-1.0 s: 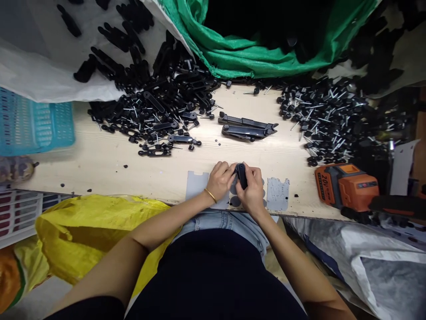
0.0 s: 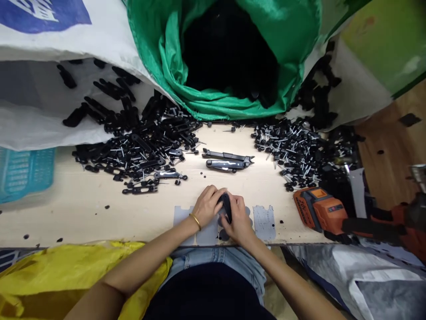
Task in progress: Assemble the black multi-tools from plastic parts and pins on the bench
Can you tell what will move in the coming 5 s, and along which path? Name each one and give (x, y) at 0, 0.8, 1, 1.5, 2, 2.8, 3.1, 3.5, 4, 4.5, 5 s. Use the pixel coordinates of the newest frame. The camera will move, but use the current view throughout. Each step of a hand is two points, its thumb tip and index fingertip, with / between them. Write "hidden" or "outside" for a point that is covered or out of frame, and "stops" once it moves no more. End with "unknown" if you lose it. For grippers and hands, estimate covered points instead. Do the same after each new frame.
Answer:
short black plastic link: (218, 199) (217, 197) (215, 196) (215, 196) (218, 218) (224, 261) (225, 263) (230, 276) (226, 276) (201, 227) (200, 221)
black plastic handle bar: (226, 207) (232, 214) (230, 215) (230, 215) (229, 221) (228, 219) (229, 219) (230, 231) (229, 232) (222, 204) (224, 199)
forked black plastic arm: hidden hidden hidden (278, 223) (264, 193) (284, 229) (281, 230) (281, 240) (267, 226) (260, 216) (259, 204)
stack of folded black multi-tools: (227, 162) (227, 162) (231, 146) (231, 161) (225, 163) stops
left hand: (220, 199)/(227, 191) (221, 200)/(227, 185) (228, 168)/(227, 150) (217, 166)/(228, 158) (225, 213)/(234, 206) (222, 227)/(221, 222) (222, 228)/(221, 225) (234, 237)/(234, 225) (227, 241)/(232, 228) (219, 208)/(221, 198) (219, 198)/(223, 194)
right hand: (225, 212)/(224, 191) (298, 101)/(295, 101) (295, 123)/(297, 123) (283, 183)/(290, 187) (251, 189)/(260, 194) (250, 201)/(243, 206) (249, 200)/(242, 210) (248, 206)/(243, 217) (246, 207)/(243, 219) (246, 209)/(245, 219) (231, 206)/(232, 195)

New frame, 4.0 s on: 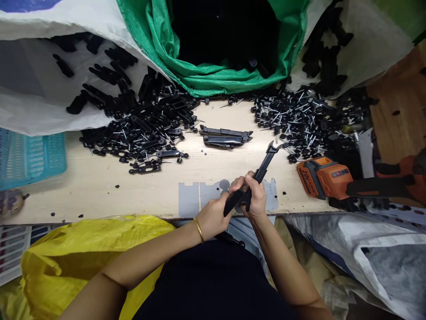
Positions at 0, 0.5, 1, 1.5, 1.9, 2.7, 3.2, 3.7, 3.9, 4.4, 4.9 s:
short black plastic link: (231, 240) (206, 201) (205, 196) (202, 190) (200, 185) (200, 184) (204, 189) (204, 186) (204, 188) (198, 177) (202, 191)
black plastic handle bar: (232, 202) (225, 178) (227, 173) (220, 171) (215, 171) (215, 171) (218, 171) (218, 171) (218, 172) (209, 170) (219, 175)
forked black plastic arm: (262, 169) (258, 173) (259, 165) (245, 177) (245, 177) (251, 177) (254, 172) (256, 177) (258, 182) (254, 196) (247, 186)
left hand: (230, 210)/(235, 198) (222, 182)/(224, 173) (222, 173)/(226, 169) (216, 176)/(227, 169) (184, 139)/(190, 132) (188, 162)/(186, 162) (199, 174)/(199, 172) (201, 175)/(200, 169) (201, 179)/(194, 159) (202, 190)/(192, 167) (193, 189)/(209, 170)
right hand: (247, 174)/(245, 186) (248, 179)/(247, 190) (234, 179)/(234, 170) (272, 126)/(276, 123) (263, 151)/(268, 147) (236, 174)/(237, 170) (238, 182)/(237, 168) (238, 179)/(236, 165) (238, 182)/(236, 165) (211, 176)/(197, 165) (240, 182)/(243, 171)

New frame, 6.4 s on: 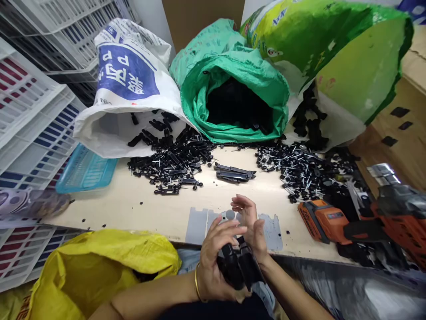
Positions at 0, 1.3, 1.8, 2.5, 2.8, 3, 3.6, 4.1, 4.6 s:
short black plastic link: hidden hidden hidden hidden (205, 205) (222, 204) (227, 206) stops
black plastic handle bar: hidden hidden (262, 166) (243, 198) (243, 202) (242, 211) stops
stack of folded black multi-tools: (234, 174) (237, 186) (232, 169) (227, 171) stops
left hand: (256, 300)/(240, 242) (251, 195)/(252, 169) (227, 165)/(227, 151) (165, 161)/(170, 158) (205, 203)/(206, 197) (219, 209)/(223, 201) (228, 209)/(228, 202) stops
right hand: (257, 220)/(232, 201) (250, 120)/(254, 118) (264, 172)/(266, 167) (236, 189)/(235, 177) (251, 216)/(253, 208) (243, 226)/(246, 218) (238, 217)/(236, 201) stops

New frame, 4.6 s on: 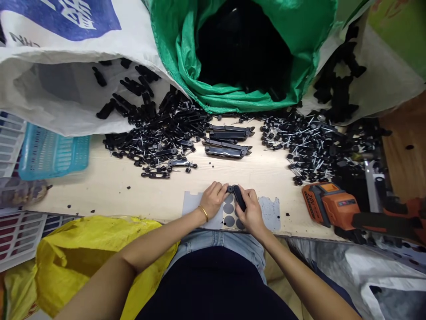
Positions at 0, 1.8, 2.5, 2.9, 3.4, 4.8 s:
short black plastic link: (228, 189) (220, 181) (222, 230) (233, 268) (234, 273) hidden
black plastic handle bar: (240, 198) (237, 196) (234, 196) (235, 217) (234, 222) (240, 213)
forked black plastic arm: hidden hidden (285, 199) (280, 208) (268, 208) (270, 192)
left hand: (228, 191)/(229, 184) (223, 181)/(226, 173) (236, 201)/(233, 195) (236, 222)/(240, 214) (233, 230)/(236, 218) (231, 223)/(236, 211)
right hand: (237, 202)/(236, 183) (342, 89)/(376, 83) (275, 190)/(263, 193) (261, 198)/(244, 205) (255, 200)/(243, 213) (259, 192)/(254, 207)

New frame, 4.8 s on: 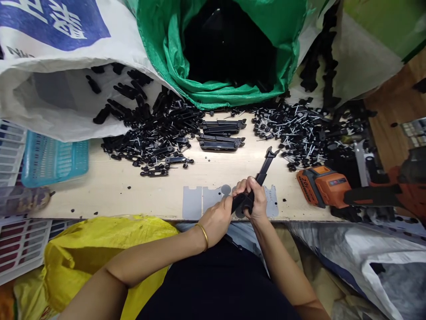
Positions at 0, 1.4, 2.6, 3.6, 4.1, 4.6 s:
short black plastic link: hidden (202, 182) (203, 195) stops
black plastic handle bar: (238, 201) (228, 185) (226, 182) (226, 182) (221, 181) (225, 182)
forked black plastic arm: (262, 174) (259, 188) (260, 194) (264, 195) stops
left hand: (229, 211)/(234, 200) (227, 189)/(233, 178) (214, 173)/(217, 169) (203, 168)/(202, 161) (204, 172)/(204, 167) (205, 180)/(209, 176)
right hand: (253, 178)/(249, 192) (237, 194)/(240, 178) (274, 134)/(277, 129) (253, 183)/(249, 180) (246, 188)/(235, 179) (244, 198)/(243, 182)

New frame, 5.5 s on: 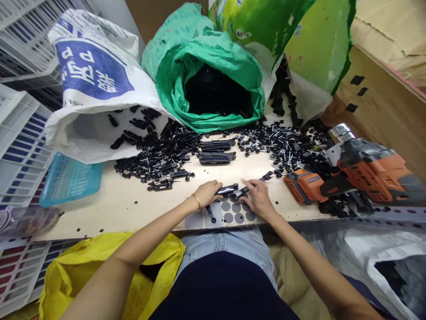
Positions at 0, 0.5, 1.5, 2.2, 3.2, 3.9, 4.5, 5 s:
short black plastic link: (210, 212) (246, 238) (238, 250) (232, 239) (249, 235) (231, 215) hidden hidden
black plastic handle bar: (225, 190) (235, 199) (229, 215) (224, 210) (228, 215) (235, 187) (224, 208) (203, 220)
forked black plastic arm: (254, 185) (261, 176) (253, 177) (246, 173) (227, 168) (261, 169) (261, 198) (225, 218)
left hand: (223, 196)/(221, 191) (235, 211)/(232, 202) (223, 191)/(237, 213) (221, 192)/(231, 189) (219, 191)/(233, 191) (238, 227)/(233, 183) (212, 213)/(215, 204) (212, 233)/(217, 215)
right hand: (244, 194)/(244, 179) (248, 172)/(243, 188) (243, 181)/(236, 190) (236, 175)/(230, 187) (216, 175)/(221, 190) (254, 162)/(246, 173) (244, 210)/(244, 205) (219, 233)/(232, 237)

